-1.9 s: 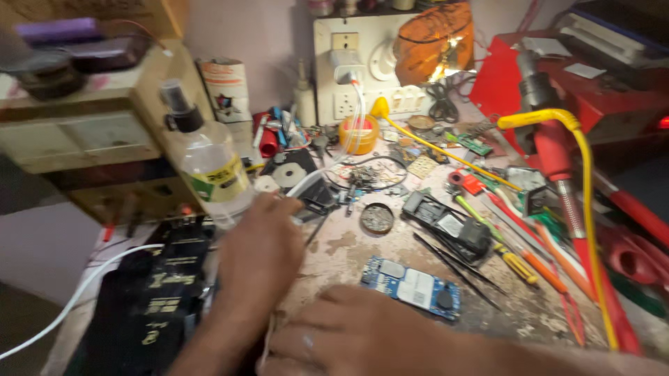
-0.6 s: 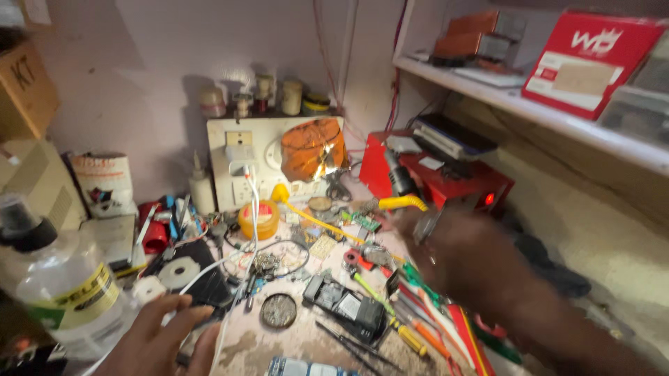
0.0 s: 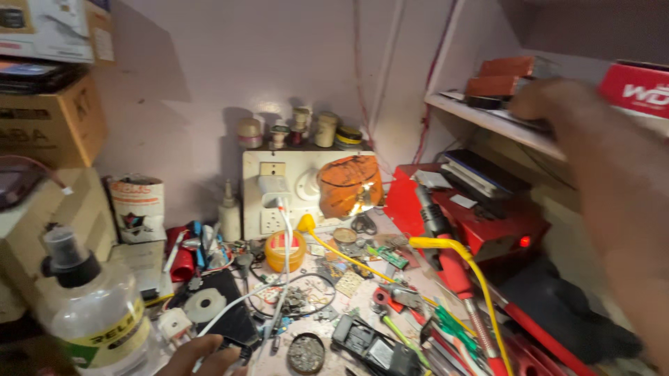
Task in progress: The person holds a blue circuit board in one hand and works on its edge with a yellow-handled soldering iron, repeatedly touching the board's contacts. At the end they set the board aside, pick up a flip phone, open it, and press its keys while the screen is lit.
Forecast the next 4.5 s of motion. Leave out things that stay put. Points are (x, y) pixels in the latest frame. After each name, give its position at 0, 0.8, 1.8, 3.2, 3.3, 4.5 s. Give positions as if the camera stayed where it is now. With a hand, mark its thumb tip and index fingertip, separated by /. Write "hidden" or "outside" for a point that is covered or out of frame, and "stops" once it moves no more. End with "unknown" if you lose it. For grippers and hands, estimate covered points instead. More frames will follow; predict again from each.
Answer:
small round soldering paste tin: (349, 140) (349, 140) (347, 137) outside outside outside
yellow-labelled tin lid: (349, 133) (349, 133) (347, 131) outside outside outside
left hand: (232, 353)/(229, 334) (233, 365)/(225, 356) outside/(244, 369) outside/(263, 351) outside/(266, 354) outside/(298, 368)
right hand: (519, 108)/(531, 106) (448, 94)/(463, 91) (334, 145)/(345, 123) outside outside outside

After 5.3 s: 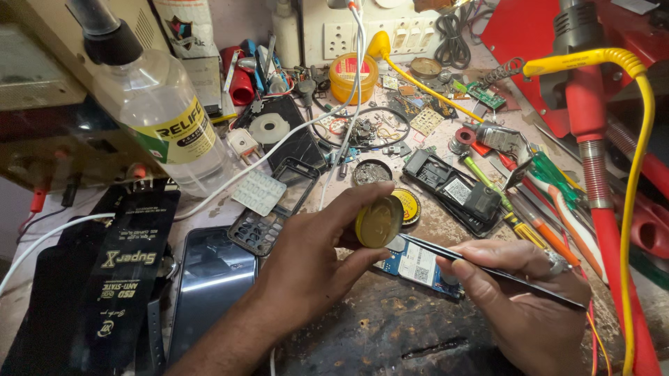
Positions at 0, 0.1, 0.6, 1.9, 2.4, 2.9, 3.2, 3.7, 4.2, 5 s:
blue circuit board: (418, 266) (418, 266) (418, 266) (418, 266) (418, 266) (418, 266) (422, 269) (414, 262) (405, 285) (357, 230)
black metal tweezers: (493, 272) (491, 270) (550, 243) (444, 215) (406, 165) (471, 232) (520, 283) (563, 301) (548, 283) (491, 319)
small round soldering paste tin: (378, 221) (378, 221) (365, 214) (378, 217) (375, 187) (335, 205) stops
yellow-labelled tin lid: (407, 206) (407, 206) (407, 206) (387, 215) (378, 183) (336, 198) stops
left hand: (386, 258)/(386, 184) (387, 258)/(388, 184) (383, 248)/(367, 177) (398, 261)/(380, 171) (341, 219)/(319, 164) (310, 218)/(290, 193) (407, 296)/(416, 226) (411, 289)/(404, 249) (409, 283)/(415, 245) (372, 238)/(368, 202)
right hand: (464, 273)/(470, 261) (460, 272)/(470, 258) (518, 226)/(500, 202) (398, 234)/(419, 212) (374, 210)/(390, 181) (367, 255)/(371, 170) (500, 315)/(480, 293) (588, 325)/(534, 275) (524, 288)/(527, 254) (470, 319)/(496, 306)

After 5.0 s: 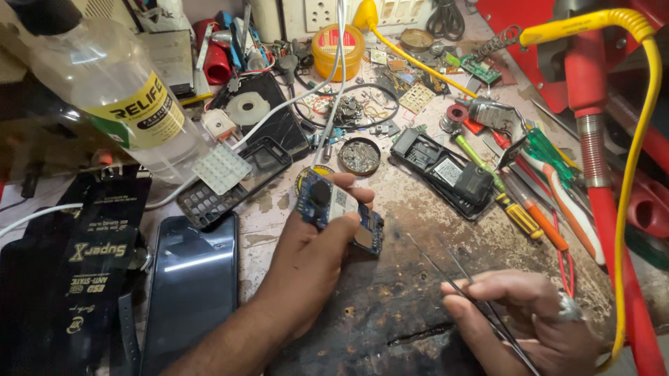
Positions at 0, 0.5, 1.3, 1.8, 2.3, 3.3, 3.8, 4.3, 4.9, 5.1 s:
blue circuit board: (340, 213) (347, 226) (348, 232) (342, 225) (347, 224) (329, 222) stops
yellow-handled soldering iron: (549, 31) (549, 31) (549, 31) (549, 31) (549, 31) (574, 247) (520, 288) (550, 264) (508, 294) (505, 302)
black metal tweezers: (476, 303) (452, 297) (436, 298) (455, 272) (430, 253) stops
left hand: (354, 221)/(351, 184) (374, 266)/(362, 210) (376, 272)/(356, 214) (373, 261)/(355, 204) (380, 249)/(355, 196) (360, 243)/(341, 191) (356, 249)/(341, 201) (353, 250)/(340, 200) stops
right hand: (456, 302)/(482, 289) (437, 301)/(447, 282) (428, 308)/(439, 290) (435, 286)/(454, 273) (530, 141)/(549, 111) (633, 275)/(588, 257) (555, 301)/(548, 294) (596, 288)/(579, 279) (518, 308)/(528, 292) (517, 307)/(523, 298)

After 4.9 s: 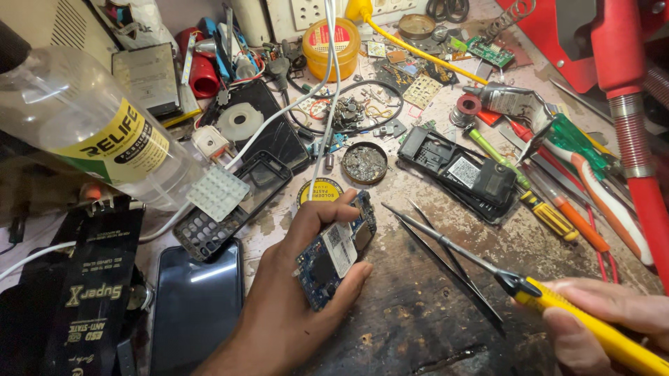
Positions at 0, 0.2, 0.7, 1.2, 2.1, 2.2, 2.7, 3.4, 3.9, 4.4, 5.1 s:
yellow-handled soldering iron: (544, 300) (540, 307) (530, 307) (525, 305) (523, 309) stops
right hand: (557, 316)/(567, 296) (555, 313)/(560, 302) (544, 315)/(546, 311) (539, 310)/(538, 300) (539, 312)/(546, 307) (538, 310)/(546, 305) (543, 320)/(561, 310) (542, 314)/(556, 313) (540, 312)/(560, 310) (538, 316)/(558, 314) (532, 305)/(539, 303)

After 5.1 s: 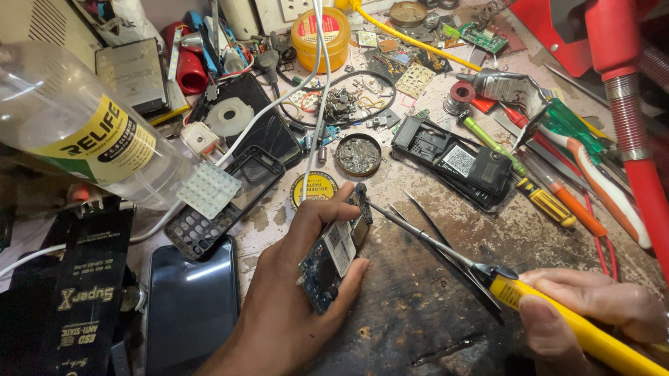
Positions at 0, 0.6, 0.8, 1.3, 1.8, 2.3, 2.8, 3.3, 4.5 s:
right hand: (530, 290)/(537, 288) (537, 299)/(559, 298) (539, 298)/(553, 297) (540, 299)/(562, 293) (537, 301)/(555, 294) (531, 302)/(545, 290) (535, 299)/(555, 291) (535, 296)/(559, 290) (535, 299)/(553, 295)

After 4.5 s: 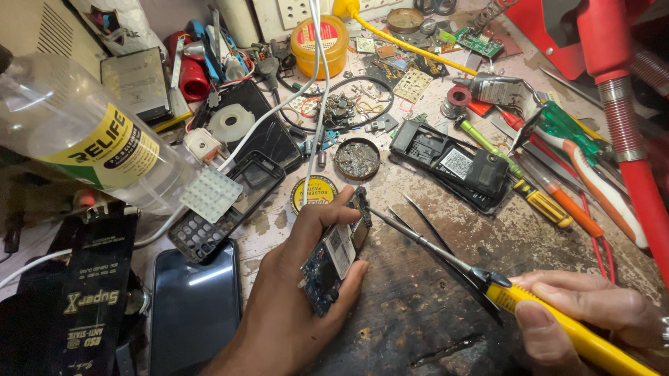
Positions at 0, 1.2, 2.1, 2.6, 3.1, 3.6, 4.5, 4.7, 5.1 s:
blue circuit board: (336, 252) (336, 253) (337, 253) (330, 245) (331, 249) (332, 250) (338, 264) (337, 266) (337, 269)
yellow-handled soldering iron: (513, 300) (513, 299) (513, 296) (529, 295) (588, 256) (512, 228) (563, 320) (552, 315) (544, 312)
left hand: (362, 269)/(349, 219) (362, 268)/(351, 219) (361, 267)/(351, 220) (362, 261)/(340, 209) (361, 264)/(348, 223) (361, 270)/(356, 225) (377, 279)/(349, 227) (378, 279)/(340, 229) (377, 281)/(338, 230)
right hand: (532, 300)/(550, 295) (531, 299)/(550, 292) (533, 300)/(554, 292) (554, 297)/(572, 278) (538, 305)/(521, 253) (501, 271)/(488, 245) (595, 298)/(594, 260) stops

